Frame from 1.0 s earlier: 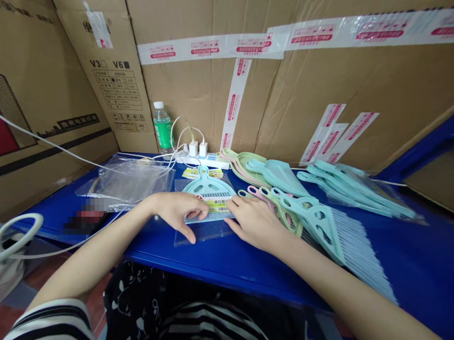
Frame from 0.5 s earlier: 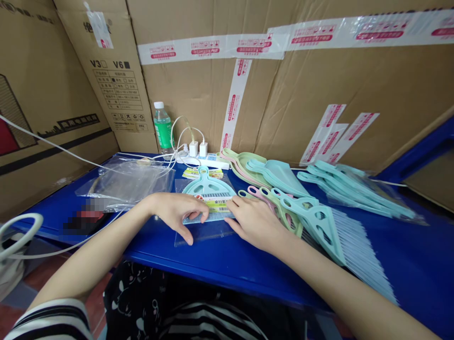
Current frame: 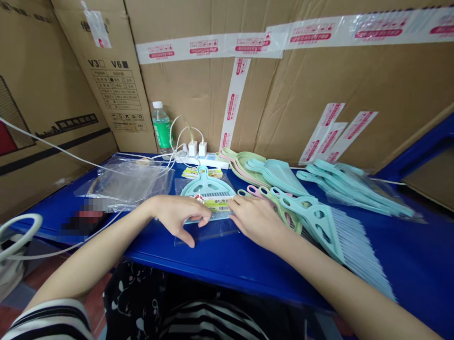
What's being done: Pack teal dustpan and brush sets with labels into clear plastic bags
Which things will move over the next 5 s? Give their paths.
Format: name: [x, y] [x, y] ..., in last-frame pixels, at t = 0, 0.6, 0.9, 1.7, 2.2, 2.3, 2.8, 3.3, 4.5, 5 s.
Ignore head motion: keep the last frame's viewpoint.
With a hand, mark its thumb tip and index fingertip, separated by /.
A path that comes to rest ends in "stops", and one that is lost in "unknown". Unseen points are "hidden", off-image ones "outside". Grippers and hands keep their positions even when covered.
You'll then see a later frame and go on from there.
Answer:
left hand: [191, 251]/[197, 229] [198, 237]/[202, 234] [200, 223]/[201, 229] [199, 223]/[197, 222] [200, 220]/[196, 224] [200, 220]/[197, 224] [199, 220]/[196, 223] [200, 220]/[196, 221] [201, 223]/[197, 225] [200, 219]/[194, 222]

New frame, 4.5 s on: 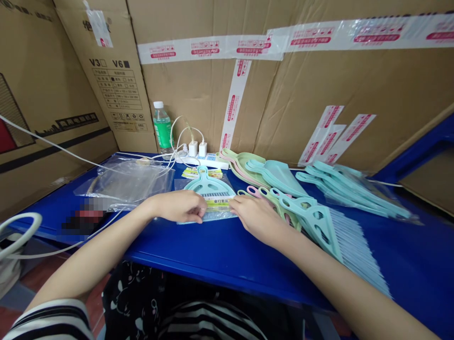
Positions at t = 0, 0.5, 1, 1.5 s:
left hand: [201, 223]/[197, 224] [200, 219]/[195, 222] [199, 218]/[190, 219] [197, 212]/[194, 214]

